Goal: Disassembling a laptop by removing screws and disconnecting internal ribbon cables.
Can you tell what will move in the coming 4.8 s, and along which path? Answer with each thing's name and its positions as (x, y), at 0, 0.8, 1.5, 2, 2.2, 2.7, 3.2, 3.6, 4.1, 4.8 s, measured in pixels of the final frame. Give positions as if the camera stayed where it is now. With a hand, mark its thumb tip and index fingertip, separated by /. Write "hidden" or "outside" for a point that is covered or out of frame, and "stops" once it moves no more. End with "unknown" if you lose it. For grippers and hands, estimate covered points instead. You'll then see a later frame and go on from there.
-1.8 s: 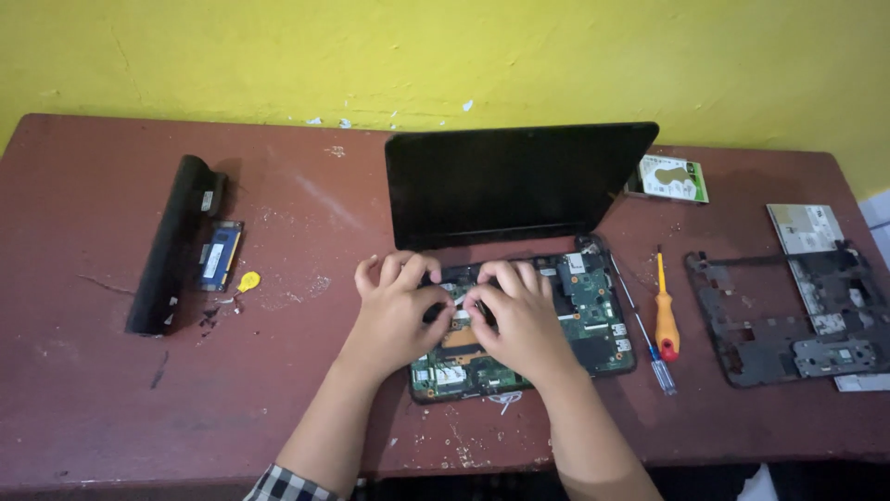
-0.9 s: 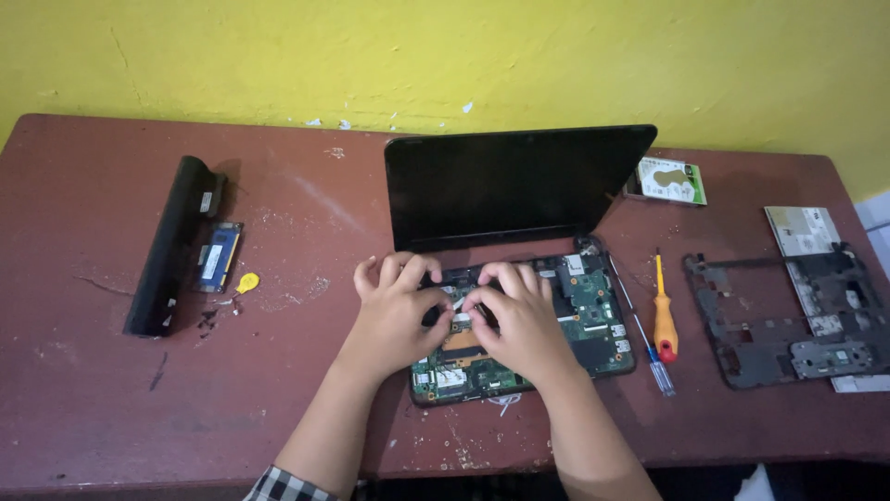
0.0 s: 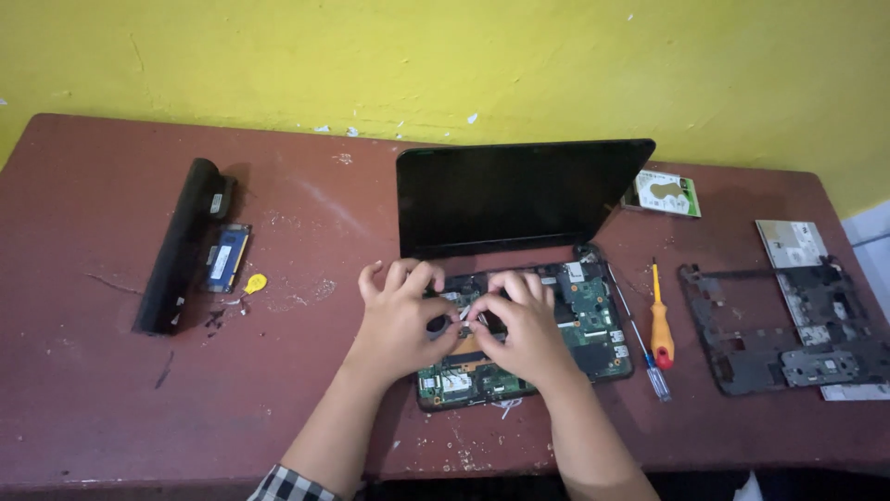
right hand: (475, 330)/(479, 320) (476, 315)/(473, 306) (478, 323)/(484, 324) (479, 321)/(486, 325) (481, 323)/(489, 327) (479, 321)/(488, 328) (485, 324)/(483, 320) (486, 324)/(484, 318) (480, 317)/(483, 314) (511, 313)/(498, 304)

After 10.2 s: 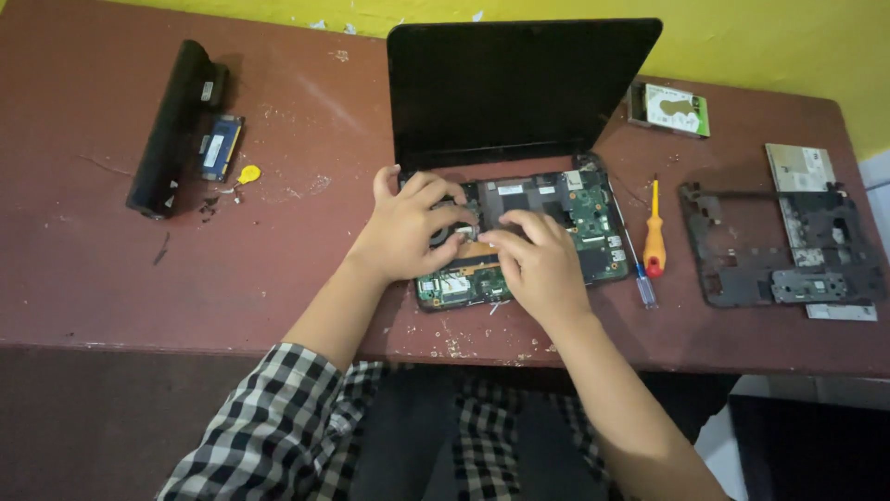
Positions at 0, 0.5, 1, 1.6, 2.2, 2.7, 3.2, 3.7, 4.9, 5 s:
right hand: (503, 244)/(486, 240) (486, 237)/(485, 233) (485, 236)/(482, 226) (486, 237)/(480, 224) (484, 234)/(483, 222) (485, 234)/(487, 230) (486, 234)/(486, 229) (483, 234)/(485, 222) (486, 239)/(485, 236) (496, 241)/(491, 239)

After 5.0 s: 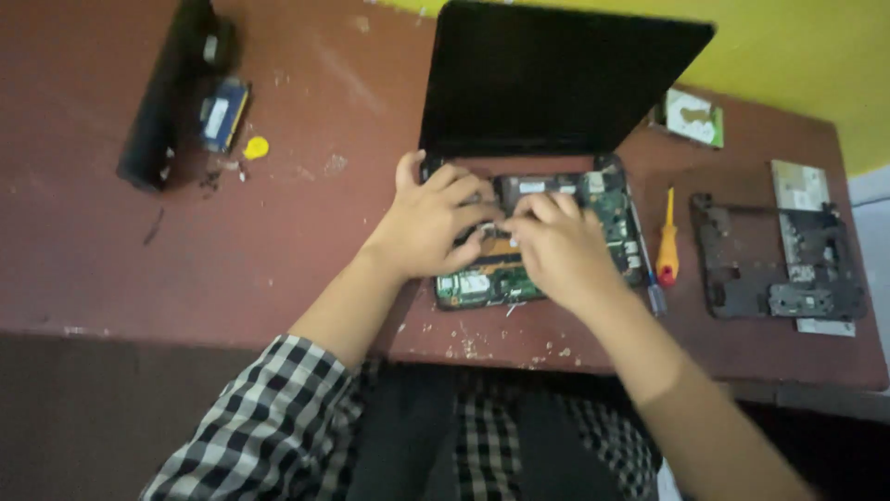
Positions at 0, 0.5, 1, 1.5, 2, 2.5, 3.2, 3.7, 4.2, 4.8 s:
open black laptop with exposed motherboard: (535, 167) (536, 172) (539, 176) (539, 209) stops
small cable with white connector: (489, 227) (493, 231) (496, 242) (520, 260) (542, 277) (543, 273) (541, 273) (538, 271) hidden hidden
left hand: (483, 236)/(489, 219) (485, 237)/(485, 222) (494, 263)/(496, 233) (533, 281)/(534, 262) (536, 269)/(532, 264) (535, 266)/(530, 258) (538, 270)/(531, 260) (531, 263)/(532, 256) (504, 267)/(514, 278) (524, 273)/(529, 272)
right hand: (520, 242)/(514, 239) (510, 240)/(508, 228) (527, 287)/(537, 244) (547, 296)/(556, 275) (553, 282)/(557, 274) (554, 279)/(555, 276) (548, 285)/(557, 276) (552, 284)/(562, 277) (564, 299)/(542, 284) (564, 317)/(551, 287)

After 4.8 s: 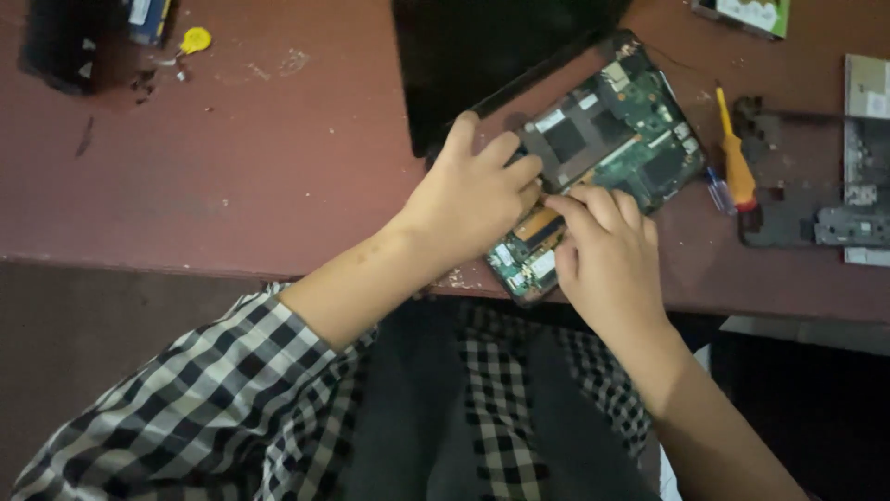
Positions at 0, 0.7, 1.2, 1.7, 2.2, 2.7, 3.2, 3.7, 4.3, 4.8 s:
open black laptop with exposed motherboard: (540, 116) (540, 116) (540, 116) (540, 116) (537, 117) (503, 108) (496, 107) (504, 101) stops
left hand: (522, 189)/(527, 189) (533, 212)/(536, 192) (558, 249)/(558, 205) (563, 196)/(553, 187) (615, 304)/(560, 192) (460, 283)/(474, 178) (453, 274)/(453, 187) (413, 247)/(406, 160) (387, 200)/(373, 138) (164, 55)/(155, 59)
right hand: (567, 242)/(555, 207) (623, 231)/(607, 196) (637, 229)/(659, 188) (629, 230)/(646, 193) (633, 237)/(645, 200) (503, 303)/(532, 255) (667, 198)/(693, 158) (666, 168)/(664, 150) (651, 181)/(654, 178) (660, 185)/(661, 179)

